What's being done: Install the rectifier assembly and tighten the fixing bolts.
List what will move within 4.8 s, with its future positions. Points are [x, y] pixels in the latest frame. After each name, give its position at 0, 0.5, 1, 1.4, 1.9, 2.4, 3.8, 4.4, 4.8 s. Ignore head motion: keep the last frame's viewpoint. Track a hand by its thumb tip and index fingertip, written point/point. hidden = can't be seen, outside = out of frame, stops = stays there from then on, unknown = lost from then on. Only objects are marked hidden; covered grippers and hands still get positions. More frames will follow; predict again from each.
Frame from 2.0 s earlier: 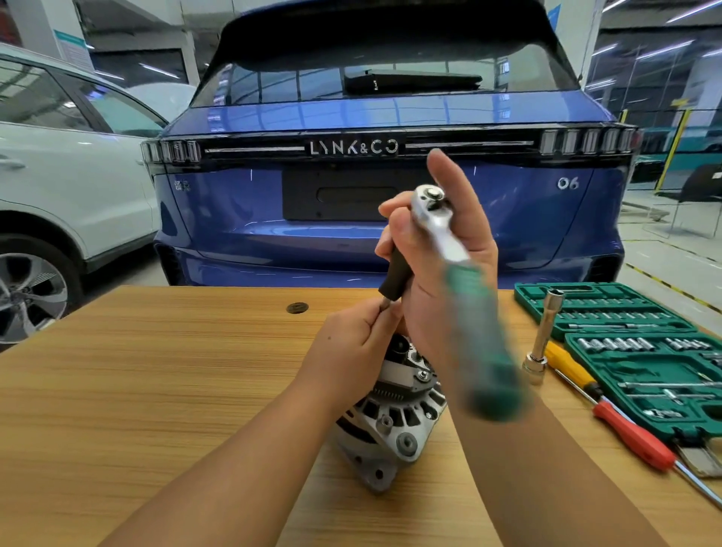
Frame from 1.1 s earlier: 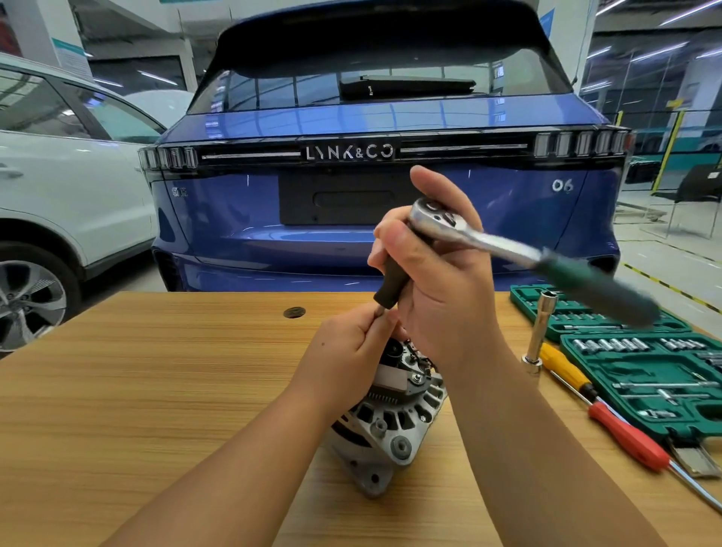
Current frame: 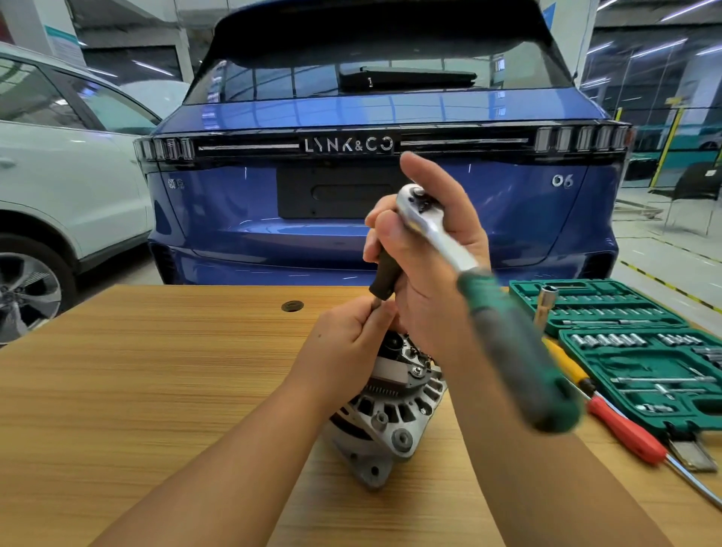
green-handled ratchet wrench with black extension driver: [463, 262] [371, 214] [418, 249] [379, 223] [425, 264] [444, 176] [479, 271] [513, 244] [483, 287]
left hand: [393, 296]/[411, 324] [393, 298]/[409, 338] [397, 305]/[407, 333] [408, 299]/[416, 320] [393, 300]/[408, 336] [399, 296]/[413, 330] stops
right hand: [375, 222]/[393, 161] [390, 200]/[387, 183] [380, 232]/[388, 168] [392, 202]/[388, 178] [381, 238]/[391, 159] [392, 201]/[391, 194] [427, 226]/[377, 176] [381, 221]/[395, 167] [433, 223]/[380, 169]

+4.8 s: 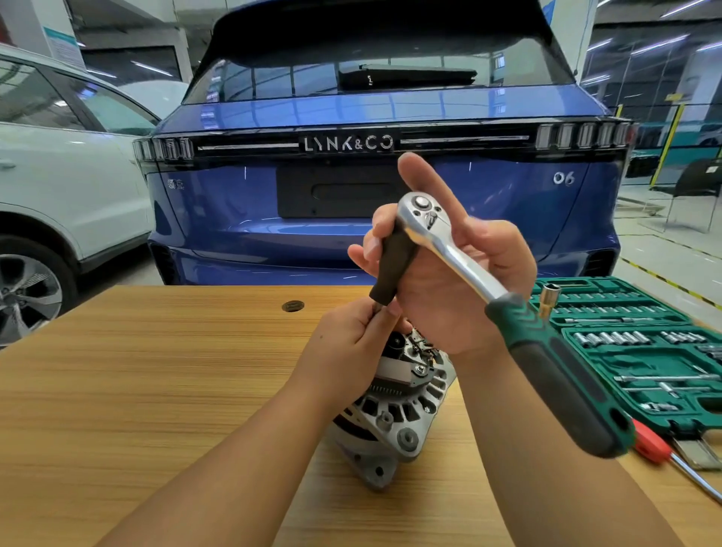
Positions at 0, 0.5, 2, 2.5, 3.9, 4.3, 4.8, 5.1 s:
green-handled ratchet wrench with black extension driver: [485, 285] [494, 191] [493, 278] [499, 246] [470, 286] [497, 202] [417, 279] [499, 205]
left hand: [399, 290]/[421, 321] [398, 292]/[412, 329] [400, 289]/[416, 314] [397, 289]/[422, 323] [401, 293]/[416, 327] [401, 288]/[414, 318] [390, 287]/[395, 317] [400, 292]/[417, 321]
right hand: [434, 221]/[380, 166] [389, 225]/[390, 173] [440, 210]/[383, 173] [379, 228]/[391, 162] [438, 211]/[378, 178] [380, 219]/[389, 175] [416, 223]/[373, 175] [382, 212]/[384, 182]

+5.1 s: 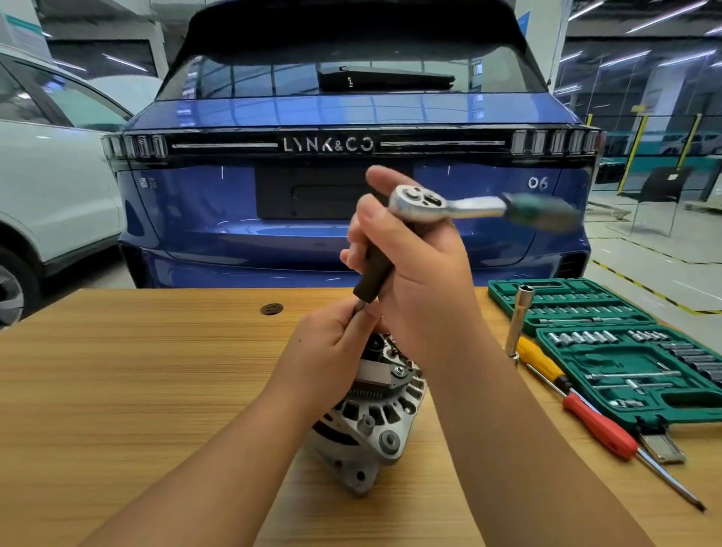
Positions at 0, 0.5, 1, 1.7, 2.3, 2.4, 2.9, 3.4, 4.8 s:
green-handled ratchet wrench with black extension driver: [474, 208] [440, 292] [480, 255] [422, 171] [419, 280] [355, 241] [422, 275] [442, 181] [467, 290]
left hand: [378, 295]/[395, 324] [377, 299]/[398, 331] [374, 291]/[396, 322] [377, 296]/[387, 326] [383, 306]/[391, 334] [381, 294]/[392, 328] [374, 304]/[378, 340] [375, 292]/[386, 328] [375, 293]/[392, 330]
right hand: [357, 213]/[361, 183] [414, 220]/[355, 173] [352, 225]/[367, 161] [352, 215]/[353, 190] [400, 225]/[356, 165] [361, 210]/[356, 180] [356, 243]/[359, 162] [356, 214]/[359, 186] [412, 215]/[347, 172]

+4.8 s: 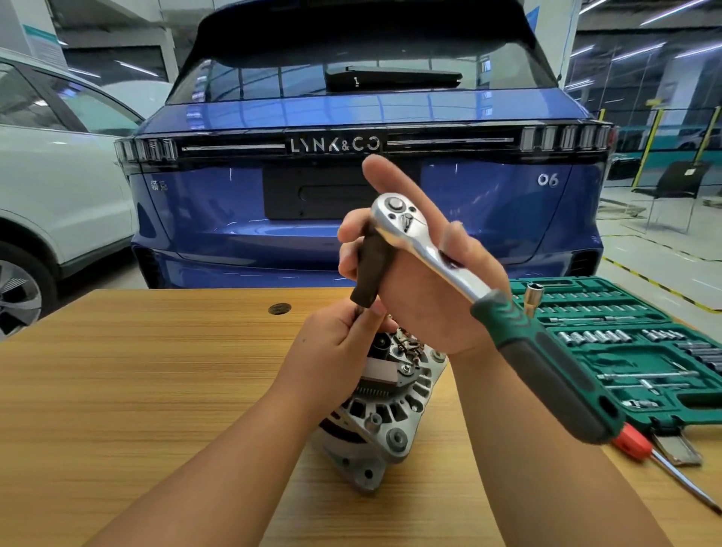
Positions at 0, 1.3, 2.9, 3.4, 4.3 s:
green-handled ratchet wrench with black extension driver: [472, 288] [474, 198] [312, 178] [377, 266] [372, 272]
left hand: [381, 292]/[398, 329] [382, 292]/[396, 318] [381, 296]/[378, 336] [373, 299]/[371, 326] [372, 302]/[368, 341]
right hand: [415, 212]/[350, 170] [366, 214]/[367, 176] [346, 215]/[354, 194] [353, 243]/[361, 164] [384, 237]/[360, 166]

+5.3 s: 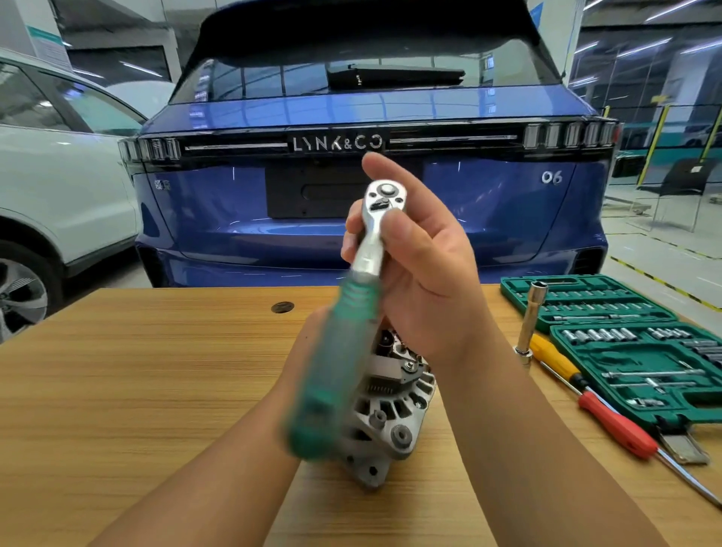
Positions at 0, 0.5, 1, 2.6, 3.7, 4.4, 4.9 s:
green-handled ratchet wrench with black extension driver: [367, 262] [372, 210] [377, 156] [381, 261] [418, 157] [442, 296] [494, 206]
left hand: [383, 299]/[380, 334] [378, 299]/[374, 337] [390, 299]/[389, 338] [390, 290]/[395, 322] [392, 293]/[395, 331] [385, 299]/[402, 334] [392, 287]/[383, 332]

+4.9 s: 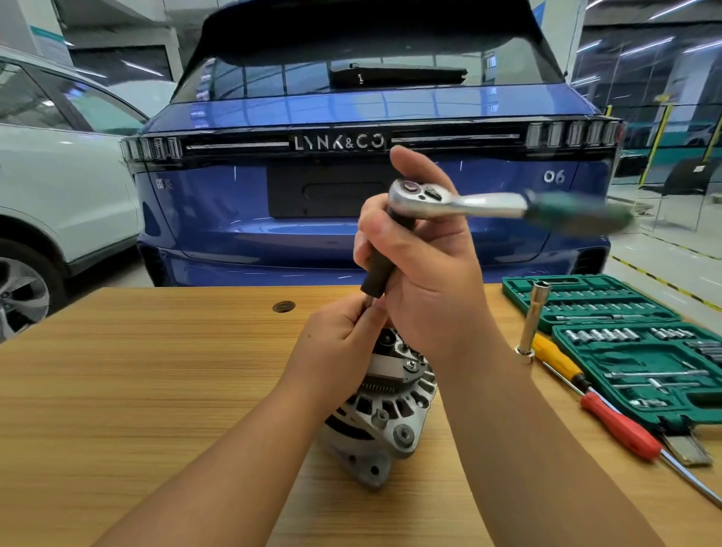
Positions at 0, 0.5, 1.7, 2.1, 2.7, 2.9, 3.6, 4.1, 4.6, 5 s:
green-handled ratchet wrench with black extension driver: [496, 205] [484, 270] [522, 264] [508, 267] [522, 266] [540, 264] [544, 263] [567, 225] [527, 165] [544, 162]
left hand: [393, 287]/[384, 331] [405, 321]/[403, 319] [405, 365]/[385, 301] [406, 375]/[396, 310] [408, 379]/[400, 311] [410, 376]/[400, 311] [415, 360]/[403, 307] [406, 304]/[414, 304] [392, 294]/[409, 308] [393, 296]/[410, 309]
right hand: [364, 220]/[381, 161] [386, 193]/[398, 177] [438, 171]/[453, 162] [414, 174]/[432, 162] [410, 173]/[426, 160] [412, 178]/[422, 163] [402, 184]/[409, 167] [510, 140]/[420, 155] [474, 126]/[427, 173] [467, 154]/[436, 173]

